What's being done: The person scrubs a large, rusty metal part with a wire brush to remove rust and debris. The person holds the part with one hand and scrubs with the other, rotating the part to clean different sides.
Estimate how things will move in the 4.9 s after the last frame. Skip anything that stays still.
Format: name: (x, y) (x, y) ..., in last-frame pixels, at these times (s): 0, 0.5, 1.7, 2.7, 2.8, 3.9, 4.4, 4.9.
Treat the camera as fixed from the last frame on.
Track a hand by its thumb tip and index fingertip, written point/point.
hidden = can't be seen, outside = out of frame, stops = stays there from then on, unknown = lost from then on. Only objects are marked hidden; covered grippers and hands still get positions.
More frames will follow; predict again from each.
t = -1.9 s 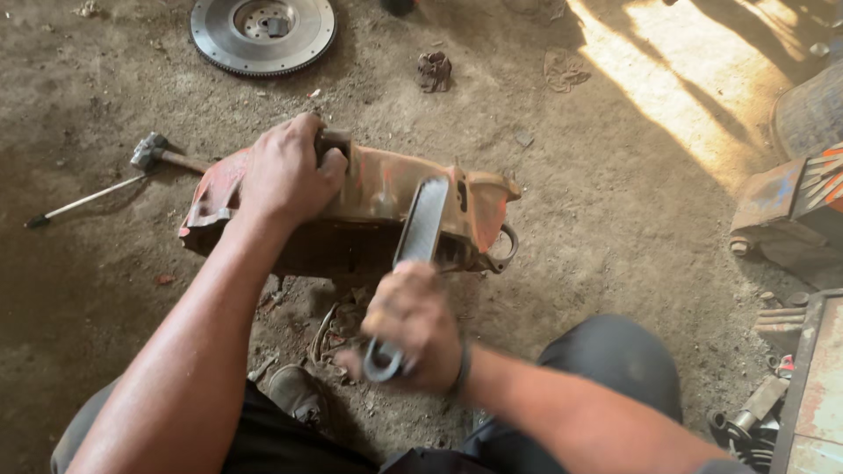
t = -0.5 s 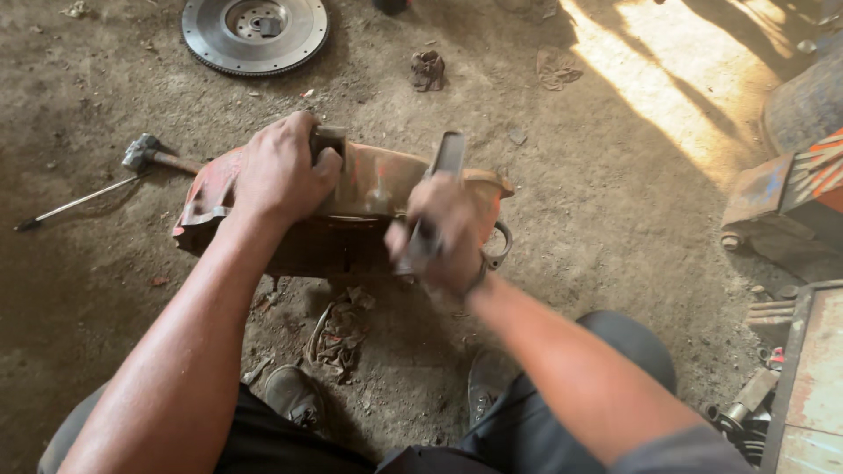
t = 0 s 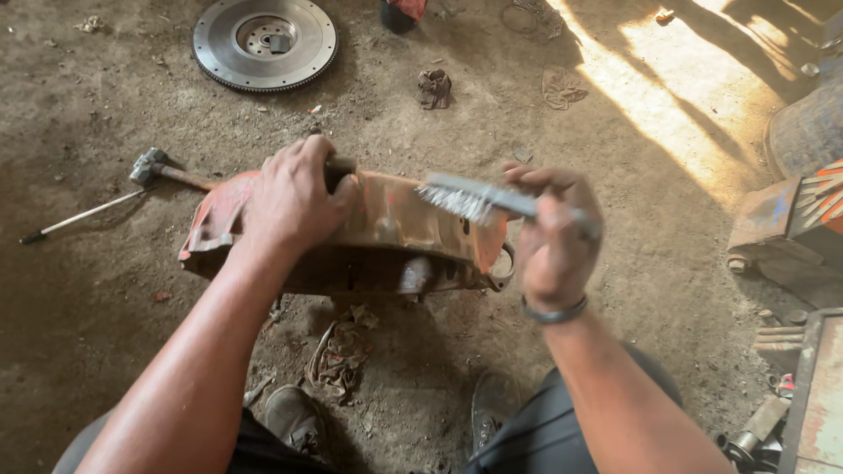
large rusty red metal housing: (349, 232) (346, 216) (361, 213) (340, 225) stops
gray wire brush: (507, 203) (509, 183) (498, 176) (455, 192) (462, 230) (459, 264) (463, 245) (458, 236)
left hand: (354, 179)/(329, 156) (363, 202)/(335, 167) (362, 211)/(335, 182) (351, 155)/(344, 154) (350, 153)/(343, 152) (352, 165)/(347, 161) stops
right hand: (544, 202)/(531, 187) (578, 175)/(536, 175) (564, 196)/(523, 193) (469, 251)/(471, 189) (469, 295)/(474, 222) (461, 328)/(482, 242) (478, 311)/(487, 230) (474, 309)/(483, 224)

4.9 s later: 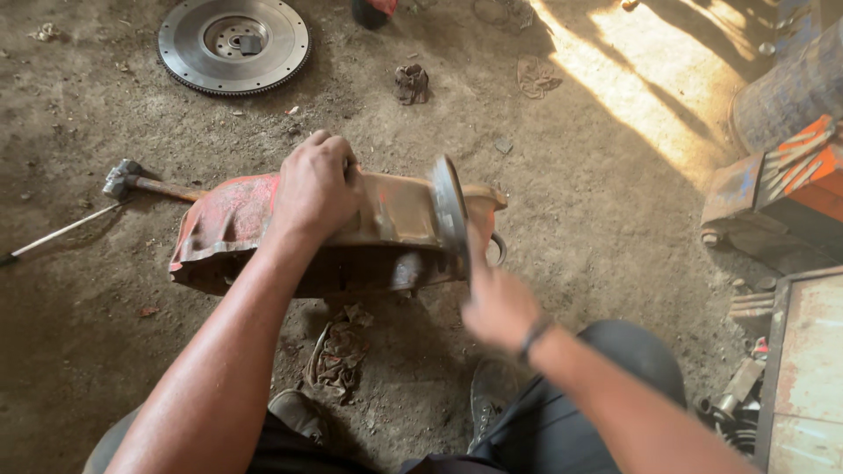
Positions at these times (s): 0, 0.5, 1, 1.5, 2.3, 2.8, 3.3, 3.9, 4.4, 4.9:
gray wire brush: (458, 233) (445, 222) (427, 226) (426, 211) (434, 242) (438, 232) (432, 223) (460, 257) (473, 255) (480, 261)
left hand: (352, 169)/(347, 165) (369, 157)/(347, 163) (366, 143)/(346, 161) (362, 136)/(347, 160) (349, 146)/(341, 154) (346, 155)/(346, 157) stops
right hand: (478, 303)/(481, 220) (458, 294)/(470, 213) (442, 298)/(454, 209) (450, 292)/(449, 204) (458, 311)/(459, 212) (467, 299)/(456, 212) (456, 294)/(454, 200) (486, 321)/(475, 232) (491, 315)/(484, 228) (497, 318)/(499, 237)

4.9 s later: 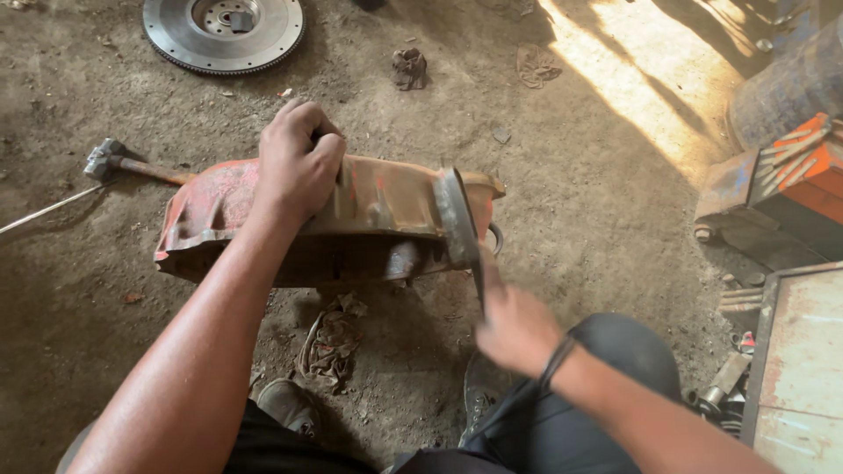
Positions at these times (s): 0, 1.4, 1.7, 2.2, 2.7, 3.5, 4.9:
gray wire brush: (470, 248) (447, 194) (455, 194) (453, 196) (457, 190) (474, 255) (457, 224)
left hand: (328, 136)/(326, 137) (340, 146)/(335, 147) (341, 147)/(335, 148) (340, 149)/(333, 147) (346, 147)/(338, 144) (347, 148)/(337, 146) (343, 154)/(336, 145)
right hand: (487, 304)/(490, 223) (436, 226)/(452, 191) (445, 207)/(458, 168) (445, 203)/(457, 155) (446, 197)/(458, 156) (471, 272)/(476, 210) (447, 232)/(458, 182)

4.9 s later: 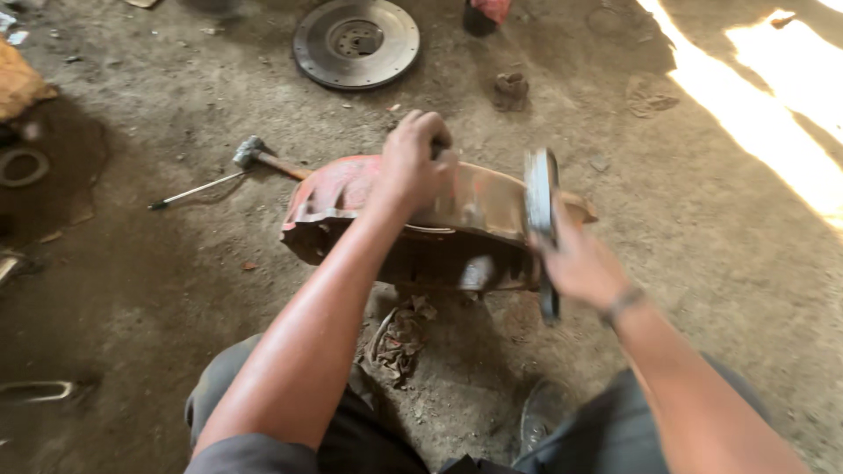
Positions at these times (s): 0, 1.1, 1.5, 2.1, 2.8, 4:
gray wire brush: (545, 230) (551, 231) (547, 242) (551, 206) (552, 257) (552, 201)
left hand: (447, 151)/(442, 142) (454, 162)/(457, 137) stops
right hand: (534, 236)/(553, 189) (547, 243)/(546, 197) (545, 247)/(541, 216) (537, 206)/(543, 185) (541, 258)/(557, 205) (535, 198)/(542, 180)

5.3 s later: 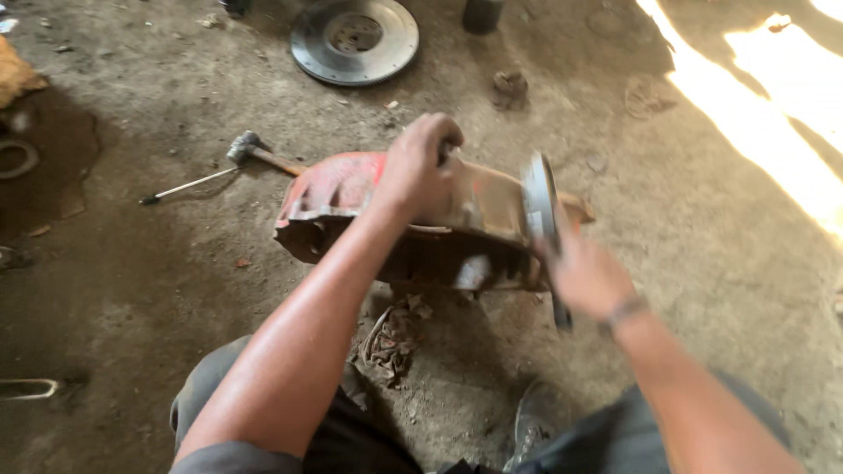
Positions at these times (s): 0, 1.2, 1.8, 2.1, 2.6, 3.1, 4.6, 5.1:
large rusty red metal housing: (428, 221) (422, 224) (423, 222) (422, 219) (421, 218) (419, 221) (416, 217) (410, 210)
gray wire brush: (548, 237) (541, 253) (540, 246) (539, 260) (532, 259) (521, 246) (488, 232) (478, 222)
left hand: (453, 164)/(453, 144) (444, 161)/(442, 140) (441, 157)/(441, 141) (438, 159)/(440, 139) (436, 154)/(437, 134) (439, 151)/(441, 134) (446, 111)/(437, 121) (428, 88)/(429, 113)
right hand: (541, 244)/(553, 213) (537, 250)/(547, 215) (531, 237)/(535, 209) (531, 249)/(529, 231) (524, 248)/(535, 207) (513, 239)/(525, 195) (477, 238)/(494, 216) (469, 218)/(485, 211)

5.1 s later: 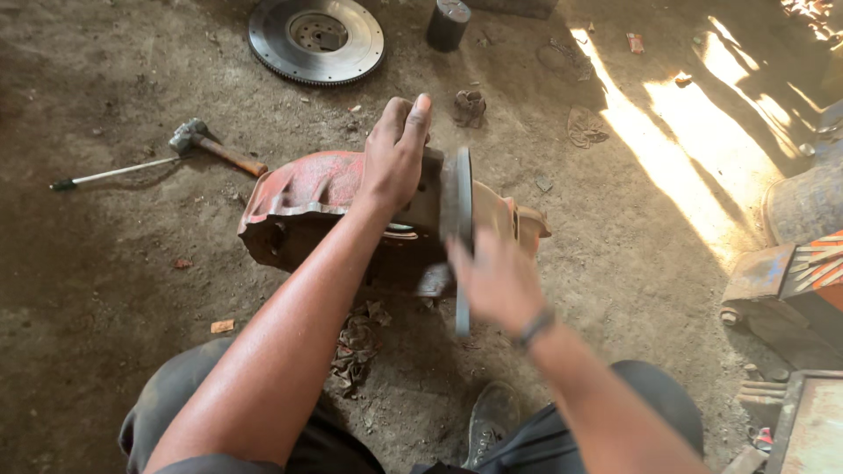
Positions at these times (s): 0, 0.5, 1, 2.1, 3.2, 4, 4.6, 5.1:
large rusty red metal housing: (395, 222) (395, 224) (404, 224) (397, 222) (399, 219) (400, 214) (405, 219) (410, 213)
gray wire brush: (462, 237) (495, 213) (504, 263) (538, 282) (506, 239) (513, 250) (522, 276) (530, 265)
left hand: (424, 105)/(418, 128) (430, 113)/(413, 134) (433, 150)/(425, 148) (423, 167)/(422, 158) (397, 161)/(405, 151) (388, 151)/(395, 145) (415, 161)/(421, 152) (440, 159)/(445, 150)
right hand: (455, 233)/(468, 227) (487, 211)/(479, 221) (501, 279)/(504, 225) (536, 276)/(541, 254) (502, 244)/(505, 228) (506, 258)/(516, 231) (517, 270)/(527, 244) (529, 264)/(534, 243)

